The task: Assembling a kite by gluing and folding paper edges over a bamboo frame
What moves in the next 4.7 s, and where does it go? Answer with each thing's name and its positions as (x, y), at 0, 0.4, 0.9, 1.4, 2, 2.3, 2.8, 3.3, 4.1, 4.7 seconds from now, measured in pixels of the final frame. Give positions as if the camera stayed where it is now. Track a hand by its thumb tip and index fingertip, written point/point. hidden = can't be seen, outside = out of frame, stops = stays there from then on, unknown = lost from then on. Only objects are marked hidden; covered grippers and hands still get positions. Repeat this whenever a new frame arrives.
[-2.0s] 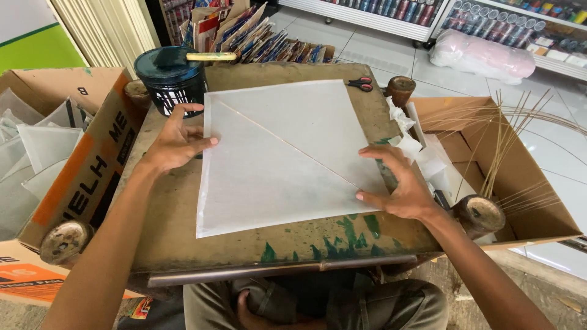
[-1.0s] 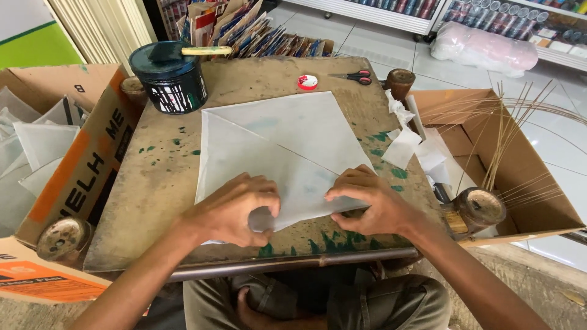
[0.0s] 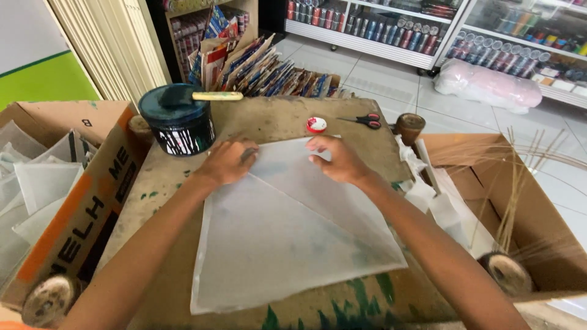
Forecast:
white paper kite with bamboo frame: (292, 218) (294, 207) (294, 195) (298, 159) (309, 89) (316, 71) (305, 97) (314, 100) (299, 115) (299, 111)
left hand: (257, 152)/(259, 151) (262, 142)/(267, 140) (273, 132)/(275, 124) (278, 83)/(286, 75) outside outside (290, 13)/(289, 18) (302, 17)/(301, 7) (292, 43)/outside (303, 211)/(347, 170)
right hand: (310, 157)/(307, 146) (292, 140)/(286, 138) (297, 120)/(283, 110) (324, 66)/(336, 24) (374, 174)/(375, 125) (369, 164)/(372, 129) (359, 182)/(363, 150) (359, 186)/(363, 160) (360, 189)/(362, 169) (361, 193)/(363, 154)

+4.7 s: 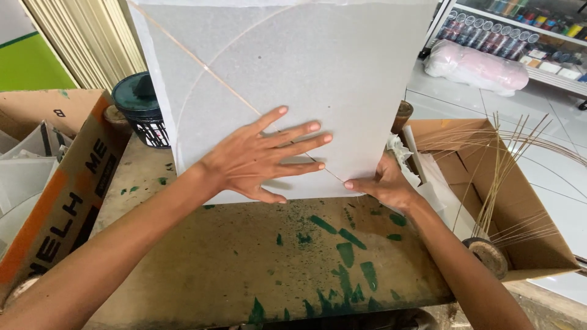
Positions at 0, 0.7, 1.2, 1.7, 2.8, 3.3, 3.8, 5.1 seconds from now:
white paper kite with bamboo frame: (280, 103) (283, 102) (286, 107) (292, 114) (285, 113) (281, 114) (283, 116) (279, 158)
left hand: (287, 204)/(329, 164) (277, 220)/(320, 175) (279, 222)/(320, 178) (273, 223)/(319, 179) (271, 228)/(317, 181) (273, 237)/(319, 186) (272, 239)/(319, 190) (278, 266)/(317, 207)
right hand: (345, 185)/(348, 144) (348, 187)/(349, 150) (349, 189)/(350, 154) (349, 192)/(351, 159) (350, 196)/(349, 164) (350, 198)/(350, 164) (352, 203)/(350, 174) (350, 226)/(352, 170)

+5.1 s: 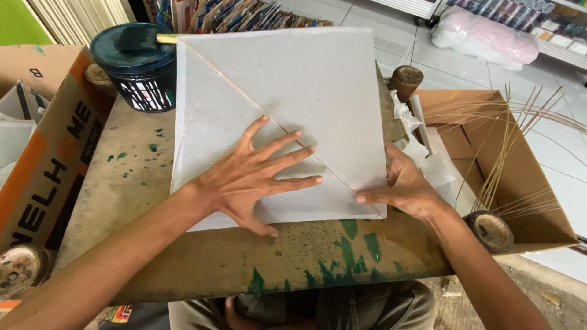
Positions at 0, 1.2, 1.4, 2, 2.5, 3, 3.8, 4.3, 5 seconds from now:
white paper kite with bamboo frame: (280, 128) (281, 150) (278, 154) stops
left hand: (280, 241)/(322, 180) (269, 265)/(308, 209) (269, 267)/(307, 210) (312, 286)/(350, 225) (324, 286)/(358, 231) (322, 287)/(358, 242) (267, 261)/(299, 240) (232, 249)/(262, 239) (173, 249)/(203, 241)
right hand: (356, 201)/(359, 142) (357, 214)/(369, 151) (362, 214)/(370, 150) (373, 234)/(370, 198) (381, 239)/(378, 206) (380, 236)/(375, 208) (355, 230)/(344, 197) (299, 227)/(284, 194) (264, 225)/(242, 191)

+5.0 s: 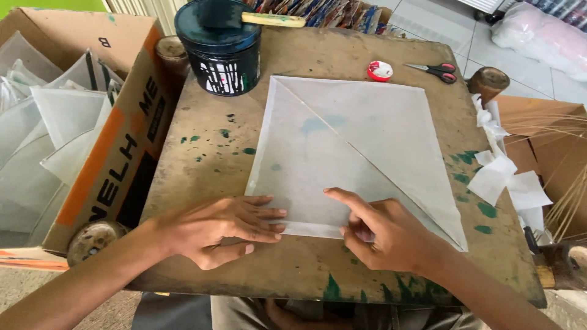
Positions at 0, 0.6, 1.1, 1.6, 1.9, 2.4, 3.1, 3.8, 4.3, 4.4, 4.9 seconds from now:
left hand: (252, 245)/(282, 241) (235, 245)/(266, 235) (241, 190)/(264, 184) (244, 194)/(255, 191) (256, 217)/(261, 199) (288, 232)/(272, 213) (314, 245)/(301, 242) (358, 227)/(342, 213) (349, 147)/(341, 144) (348, 137)/(338, 137) (302, 61)/(323, 68)
right hand: (343, 231)/(324, 193) (292, 223)/(275, 182) (293, 222)/(276, 182) (302, 225)/(285, 193) (303, 230)/(285, 199) (324, 216)/(318, 195) (376, 185)/(379, 163) (391, 170)/(395, 149) (381, 150)/(391, 130) (385, 140)/(392, 122) (374, 142)/(379, 121)

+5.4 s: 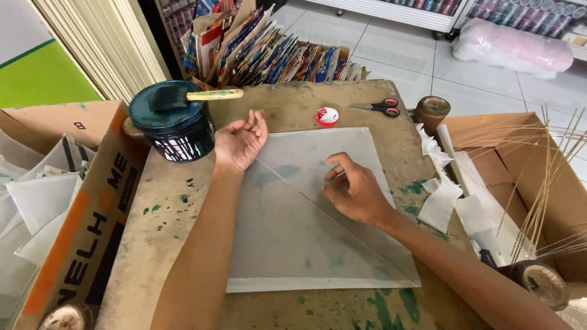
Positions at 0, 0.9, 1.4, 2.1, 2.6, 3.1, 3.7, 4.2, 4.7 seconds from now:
white paper kite with bamboo frame: (310, 206) (310, 206) (310, 206) (310, 206) (310, 206) (310, 206) (310, 206) (295, 198) (305, 210)
left hand: (241, 123)/(253, 112) (234, 138)/(252, 128) (246, 167)/(252, 155) (278, 188)/(279, 168) (316, 175)/(290, 151) (338, 194)/(312, 163) (302, 171)/(287, 140) (313, 154)/(302, 131) (341, 171)/(324, 152)
right hand: (323, 189)/(326, 165) (323, 190)/(327, 164) (318, 193)/(316, 171) (309, 200)/(301, 186) (331, 187)/(331, 174) (332, 190)/(331, 174) (347, 137)/(342, 128) (350, 131)/(339, 121) (376, 152)/(366, 136)

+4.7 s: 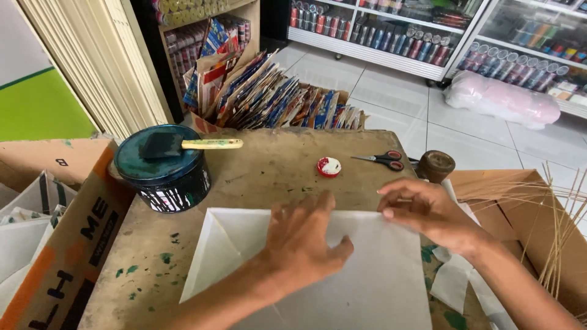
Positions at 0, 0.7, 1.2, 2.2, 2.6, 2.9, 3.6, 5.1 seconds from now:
white paper kite with bamboo frame: (307, 289) (371, 321) outside outside outside (325, 299) (320, 282) (321, 291)
left hand: (349, 240)/(328, 213) (352, 211)/(365, 200) (455, 179)/(457, 182) (509, 276)/(477, 220) (383, 150)/(389, 155) (363, 169)/(373, 176) (373, 209)/(382, 208) (354, 190)/(357, 181)
right hand: (385, 216)/(375, 197) (466, 172)/(426, 164) (474, 165)/(471, 124) (584, 164)/outside (506, 215)/(514, 181) (456, 244)/(464, 210) (389, 232)/(385, 194) (379, 196)/(381, 175)

